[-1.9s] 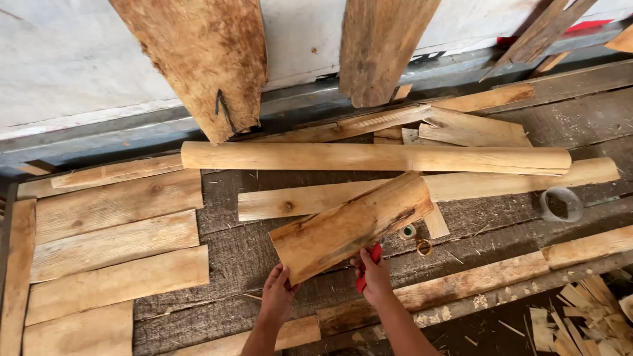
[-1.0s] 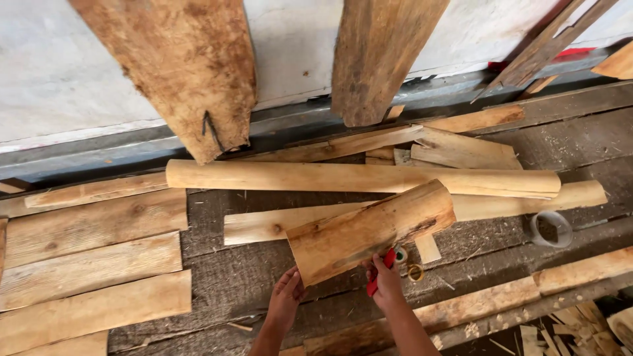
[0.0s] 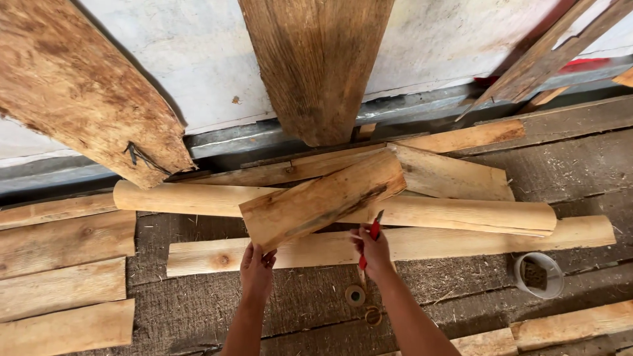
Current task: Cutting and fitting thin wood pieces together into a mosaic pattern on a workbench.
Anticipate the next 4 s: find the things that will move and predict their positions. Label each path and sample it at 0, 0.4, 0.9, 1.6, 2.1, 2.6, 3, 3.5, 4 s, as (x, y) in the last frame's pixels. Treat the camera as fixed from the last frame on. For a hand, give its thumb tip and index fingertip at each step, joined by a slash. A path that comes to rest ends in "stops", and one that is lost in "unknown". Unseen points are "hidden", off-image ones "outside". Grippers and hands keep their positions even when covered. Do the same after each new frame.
dark-streaked brown veneer piece: (322, 199) (281, 207) (284, 198) stops
red utility knife: (373, 234) (390, 214) (379, 179) (373, 170) (376, 166) (363, 172) (347, 201) (403, 245) (380, 261)
pale veneer piece with split knotted end: (452, 176) (452, 176) (441, 174) (442, 174) (440, 171) (424, 172) (405, 187) (394, 208) (348, 229)
left hand: (257, 246)/(259, 238) (208, 251)/(216, 259) (311, 227)/(300, 211) (351, 216)/(348, 198) (350, 217)/(346, 200) (367, 212)/(359, 198) (335, 211)/(349, 211) (358, 252)/(359, 248) (297, 283)/(303, 275)
right hand: (362, 229)/(360, 226) (378, 209)/(379, 205) (376, 184)/(382, 174) (374, 176)/(378, 167) (377, 177)/(383, 163) (365, 179)/(371, 168) (342, 205)/(350, 195) (400, 236)/(400, 233) (367, 259)/(370, 249)

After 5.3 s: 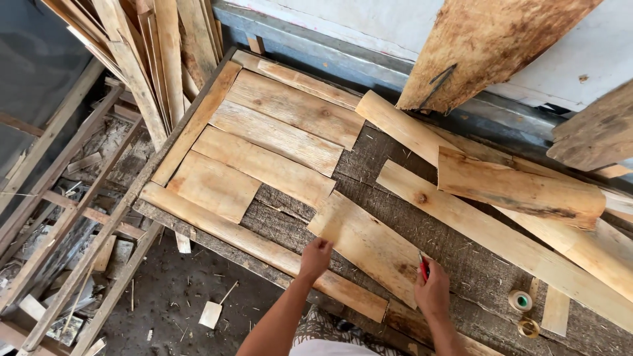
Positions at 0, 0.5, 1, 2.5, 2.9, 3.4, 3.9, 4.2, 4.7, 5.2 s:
red utility knife: (423, 268) (410, 267) (361, 240) (272, 204) (270, 205) (275, 202) (319, 226) (342, 239) (351, 234) (346, 237)
pale veneer piece with split knotted end: (368, 246) (374, 246) (377, 245) (355, 239) (355, 239) (355, 239) (358, 241) (368, 248) (319, 231) (296, 222)
left hand: (332, 242)/(328, 248) (295, 237)/(285, 218) (279, 224)/(276, 205) (257, 220)/(264, 202) (255, 220)/(262, 204) (252, 222)/(267, 201) (295, 214)/(293, 208) (313, 218)/(308, 214) (266, 218)/(265, 218) (230, 206)/(235, 197)
right hand: (419, 267)/(424, 257) (406, 269)/(407, 259) (358, 243)/(360, 230) (272, 210)/(277, 207) (273, 210)/(277, 206) (272, 207)/(279, 203) (313, 223)/(318, 224) (336, 238)/(340, 236) (346, 229)/(352, 230) (339, 241)/(355, 229)

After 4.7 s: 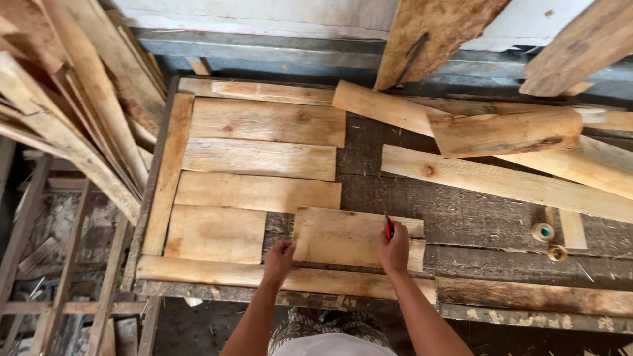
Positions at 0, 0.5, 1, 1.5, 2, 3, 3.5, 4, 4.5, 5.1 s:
red utility knife: (389, 229) (383, 234) (390, 239) (387, 241) (389, 241) (400, 242) (399, 250) (406, 248) (397, 237) (379, 213)
pale veneer piece with split knotted end: (356, 238) (331, 239) (330, 239) (327, 238) (325, 238) (331, 238) (332, 211) (325, 224) (310, 216) (307, 216)
left hand: (295, 246)/(292, 245) (257, 249)/(257, 238) (257, 247)/(263, 236) (260, 244)/(260, 231) (250, 242)/(257, 230) (263, 241)/(257, 232) (314, 222)/(314, 219) (323, 193)/(327, 183) (332, 195)/(336, 177) (349, 240)/(363, 214)
right hand: (383, 227)/(388, 225) (377, 240)/(388, 223) (384, 241)/(395, 229) (384, 245)/(390, 233) (386, 245)/(390, 234) (391, 241)/(399, 230) (390, 242)/(397, 236) (399, 245)/(404, 239) (390, 243)/(398, 231) (381, 226)/(386, 207)

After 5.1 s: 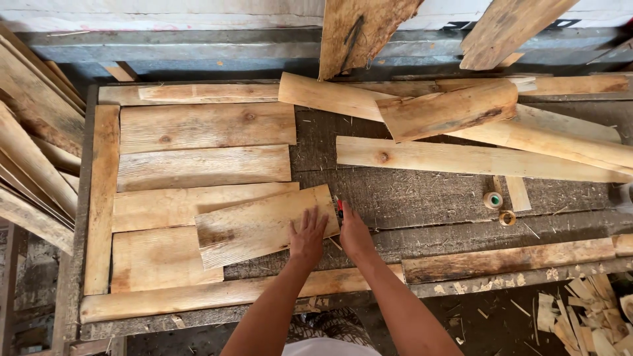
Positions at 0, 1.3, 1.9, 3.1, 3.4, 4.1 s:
red utility knife: (340, 210) (339, 207) (342, 228) (352, 228) (347, 215) (344, 207)
left hand: (315, 242)/(325, 213) (320, 243)/(324, 212) (318, 243)/(324, 213) (318, 235)/(310, 200) (306, 244)/(295, 192) (302, 231)/(290, 188)
right hand: (344, 222)/(346, 202) (345, 225)/(344, 201) (353, 247)/(347, 220) (349, 234)/(353, 234) (343, 221)/(348, 223) (339, 211)/(344, 211)

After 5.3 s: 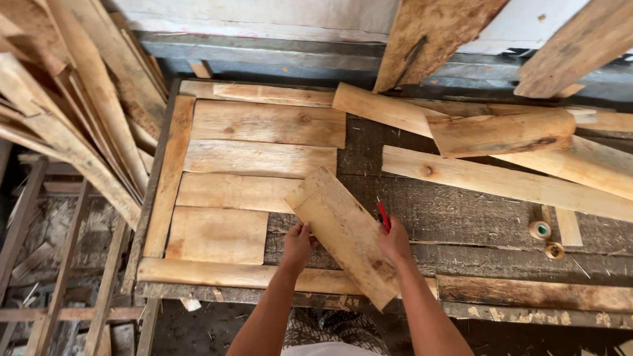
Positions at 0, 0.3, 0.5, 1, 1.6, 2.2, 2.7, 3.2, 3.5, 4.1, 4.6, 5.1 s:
red utility knife: (383, 215) (363, 210) (349, 207) (340, 205) (337, 208) (334, 209) (377, 221) (382, 223) (380, 224) (340, 224) (332, 228) (332, 232)
pale veneer piece with split knotted end: (346, 234) (342, 240) (332, 239) (325, 237) stops
left hand: (308, 220)/(313, 226) (299, 250)/(284, 246) (304, 264)/(289, 243) (303, 270)/(294, 242) (303, 268)/(294, 242) (304, 270)/(294, 244) (278, 251)/(260, 229) (253, 251)/(258, 235) (267, 252)/(259, 236) (282, 244)/(263, 223) (285, 243)/(269, 221) (287, 243)/(269, 222)
right hand: (378, 222)/(384, 224) (359, 217)/(366, 216) (348, 214)/(354, 213) (340, 212)/(343, 212) (338, 214)/(341, 213) (337, 215)/(338, 209) (376, 227)/(384, 215) (378, 227)/(389, 218) (376, 227)/(385, 217) (344, 230)/(343, 215) (345, 236)/(340, 215) (348, 239)/(339, 218)

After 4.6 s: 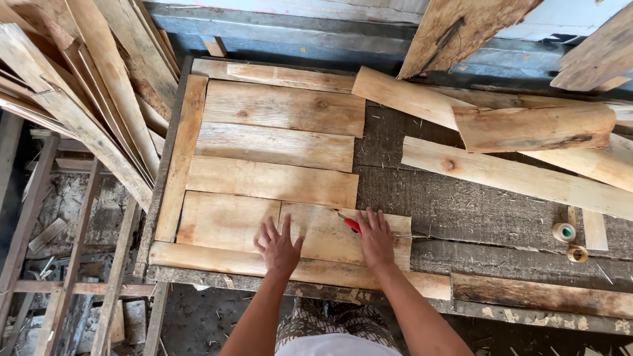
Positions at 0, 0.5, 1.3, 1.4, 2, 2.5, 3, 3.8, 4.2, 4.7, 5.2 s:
red utility knife: (351, 223) (351, 228) (330, 227) (329, 229) (325, 222) (361, 189) (366, 186) (371, 186) stops
left hand: (303, 238)/(286, 214) (304, 238)/(286, 215) (303, 224)/(287, 202) (303, 223)/(287, 202) (304, 223)/(288, 202) (304, 224)/(288, 203) (304, 223)/(288, 202) (304, 223)/(289, 203) (303, 217)/(281, 196) stops
right hand: (365, 232)/(359, 211) (367, 236)/(359, 213) (342, 234)/(338, 215) (341, 233)/(337, 216) (334, 233)/(330, 209) (353, 192)/(362, 196) (353, 191)/(367, 196) (357, 191)/(368, 194) stops

